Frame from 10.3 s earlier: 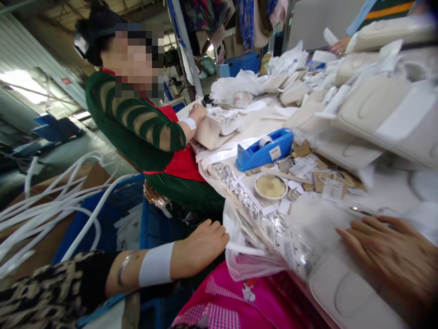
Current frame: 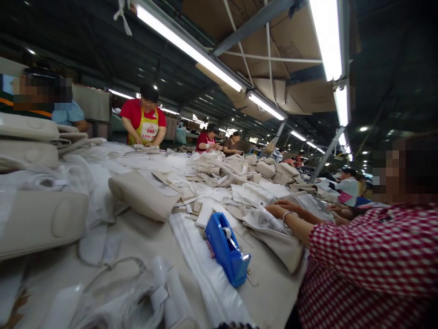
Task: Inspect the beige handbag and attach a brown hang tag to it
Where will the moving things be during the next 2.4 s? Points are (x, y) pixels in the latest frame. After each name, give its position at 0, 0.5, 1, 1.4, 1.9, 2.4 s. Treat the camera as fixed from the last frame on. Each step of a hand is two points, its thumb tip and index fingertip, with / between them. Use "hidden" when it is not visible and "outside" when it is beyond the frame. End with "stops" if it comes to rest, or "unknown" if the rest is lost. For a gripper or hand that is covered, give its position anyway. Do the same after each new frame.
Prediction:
beige handbag with wrapped handles and white band: (130, 318) (130, 318) outside outside outside outside

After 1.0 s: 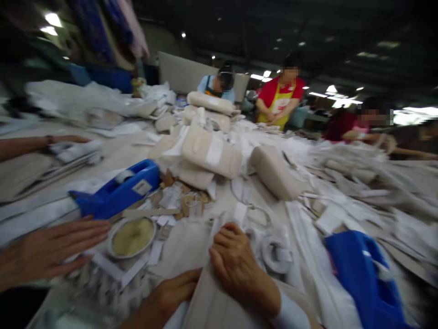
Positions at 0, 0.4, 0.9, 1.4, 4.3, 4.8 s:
beige handbag with wrapped handles and white band: (236, 306) (247, 303) (247, 306) (243, 306) (229, 260) (228, 255)
right hand: (207, 252)/(211, 266) (206, 255)/(207, 271) (207, 275)/(201, 282) (203, 276)/(196, 280) unknown

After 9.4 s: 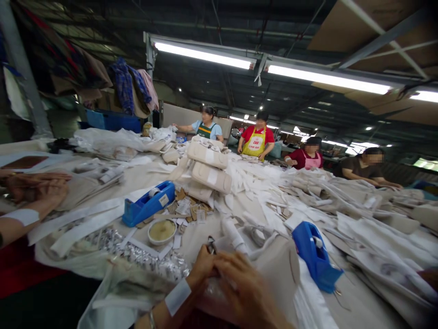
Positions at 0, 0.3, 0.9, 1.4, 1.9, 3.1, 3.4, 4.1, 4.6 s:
beige handbag with wrapped handles: (267, 279) (265, 283) (243, 251) (242, 251) (240, 254) (232, 249) (226, 249) (217, 248) (233, 248)
small metal thread snips: (211, 245) (212, 236) hidden hidden hidden (211, 215) stops
left hand: (221, 253)/(215, 247) (218, 248)/(218, 240) (214, 211)/(219, 211) (262, 227)/(257, 232) (266, 248)/(263, 239) (224, 236)/(220, 222) (225, 234)/(219, 224) (209, 235)/(211, 241) (223, 234)/(220, 224)
right hand: (228, 274)/(216, 261) (290, 237)/(288, 232) (283, 241)/(282, 235) (280, 236)/(276, 229) (279, 232)/(272, 228) (231, 242)/(230, 229) (224, 243)/(228, 231) (222, 240)/(223, 235) (223, 234)/(223, 234)

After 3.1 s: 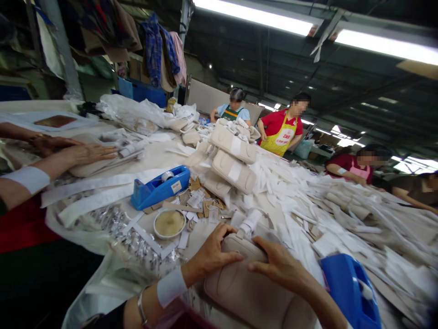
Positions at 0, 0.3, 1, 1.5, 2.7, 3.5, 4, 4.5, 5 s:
beige handbag with wrapped handles: (257, 288) (250, 284) (239, 278) (254, 286) (260, 280) (266, 286) (259, 286) (258, 283) (250, 295)
left hand: (244, 259)/(239, 235) (246, 258)/(237, 237) (223, 247)/(224, 255) (243, 254)/(238, 236) (236, 241)/(220, 221) (246, 247)/(237, 232) (246, 246)/(237, 238) (243, 244)/(236, 238) (234, 246)/(233, 232)
right hand: (250, 265)/(249, 244) (240, 261)/(246, 245) (239, 259)/(239, 249) (241, 251)/(241, 252) (304, 296)/(316, 269) (299, 282)/(315, 260) (295, 273)/(302, 258) (289, 265)/(293, 252) (287, 272)/(296, 256)

